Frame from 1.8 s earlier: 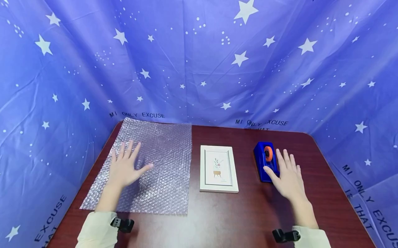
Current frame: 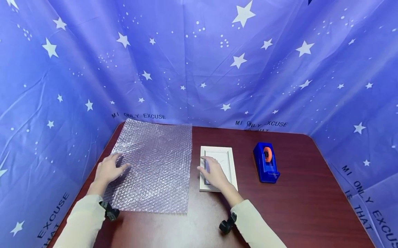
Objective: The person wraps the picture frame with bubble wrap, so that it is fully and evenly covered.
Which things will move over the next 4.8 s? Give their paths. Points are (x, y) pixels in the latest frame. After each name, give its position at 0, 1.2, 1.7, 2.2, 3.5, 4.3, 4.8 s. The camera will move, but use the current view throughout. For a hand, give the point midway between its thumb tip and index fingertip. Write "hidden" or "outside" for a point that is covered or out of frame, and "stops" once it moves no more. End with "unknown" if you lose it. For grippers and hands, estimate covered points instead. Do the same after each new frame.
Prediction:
left hand: (126, 159) (112, 159) (121, 154) (128, 151) (202, 166) (210, 166) (210, 168)
right hand: (202, 162) (194, 162) (201, 168) (211, 164) (236, 170) (242, 174) (242, 173)

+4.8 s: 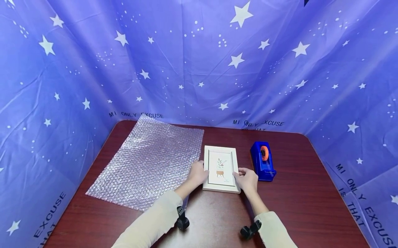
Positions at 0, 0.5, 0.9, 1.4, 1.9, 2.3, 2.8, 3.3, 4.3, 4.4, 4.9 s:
bubble wrap sheet: (154, 163) (154, 163) (154, 163) (154, 163) (154, 163) (154, 163) (154, 163) (154, 163) (172, 166) (178, 167) (185, 168)
white picture frame: (221, 169) (221, 163) (208, 155) (177, 153) (161, 159) (159, 161) (158, 160) (158, 161) (174, 164) (180, 165) (187, 166)
left hand: (208, 167) (209, 161) (194, 154) (161, 155) (145, 161) (143, 165) (142, 164) (142, 165) (158, 171) (163, 172) (172, 171)
right hand: (239, 172) (239, 169) (228, 159) (197, 154) (180, 158) (179, 161) (177, 160) (178, 162) (200, 173) (205, 174) (217, 185)

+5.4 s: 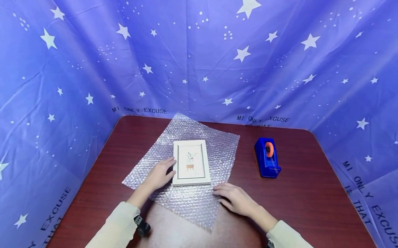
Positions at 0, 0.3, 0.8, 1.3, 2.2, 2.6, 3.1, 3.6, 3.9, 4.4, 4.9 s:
bubble wrap sheet: (189, 165) (189, 164) (189, 158) (188, 158) (188, 158) (188, 157) (188, 157) (188, 157) (189, 157) (189, 158) (189, 161)
left hand: (178, 167) (177, 166) (179, 166) (180, 169) (179, 169) (179, 160) (174, 131) (169, 126) (176, 128) (185, 132) (185, 147)
right hand: (218, 198) (216, 187) (216, 174) (217, 171) (205, 169) stops

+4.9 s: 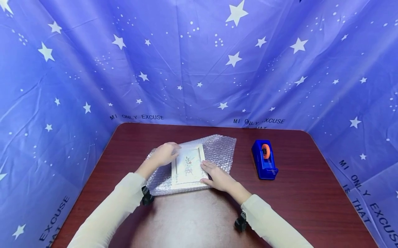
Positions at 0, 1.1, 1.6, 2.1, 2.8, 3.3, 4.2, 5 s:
bubble wrap sheet: (187, 165) (185, 166) (185, 166) (187, 166) (187, 166) (188, 166) (179, 167) (179, 167)
left hand: (182, 151) (183, 176) (183, 177) (187, 174) (189, 175) unknown
right hand: (203, 173) (203, 173) (199, 173) (200, 173) (227, 158) (235, 164) (200, 168) (199, 169)

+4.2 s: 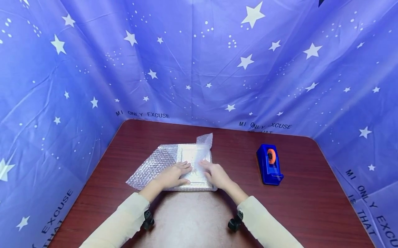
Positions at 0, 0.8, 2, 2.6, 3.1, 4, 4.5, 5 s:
left hand: (194, 176) (192, 144) (184, 142) (197, 165) (196, 166) unknown
right hand: (205, 168) (204, 170) (203, 171) (203, 171) (212, 172) (206, 171) (203, 173) (203, 175)

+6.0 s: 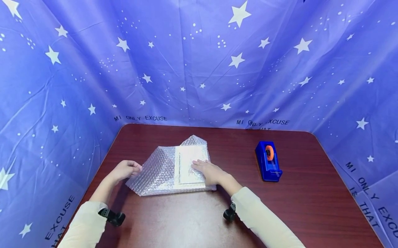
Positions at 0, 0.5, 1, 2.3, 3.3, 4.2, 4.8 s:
bubble wrap sheet: (182, 168) (186, 167) (191, 167) stops
left hand: (143, 172) (169, 154) (187, 163) (192, 171) (190, 174) (193, 169) (194, 172)

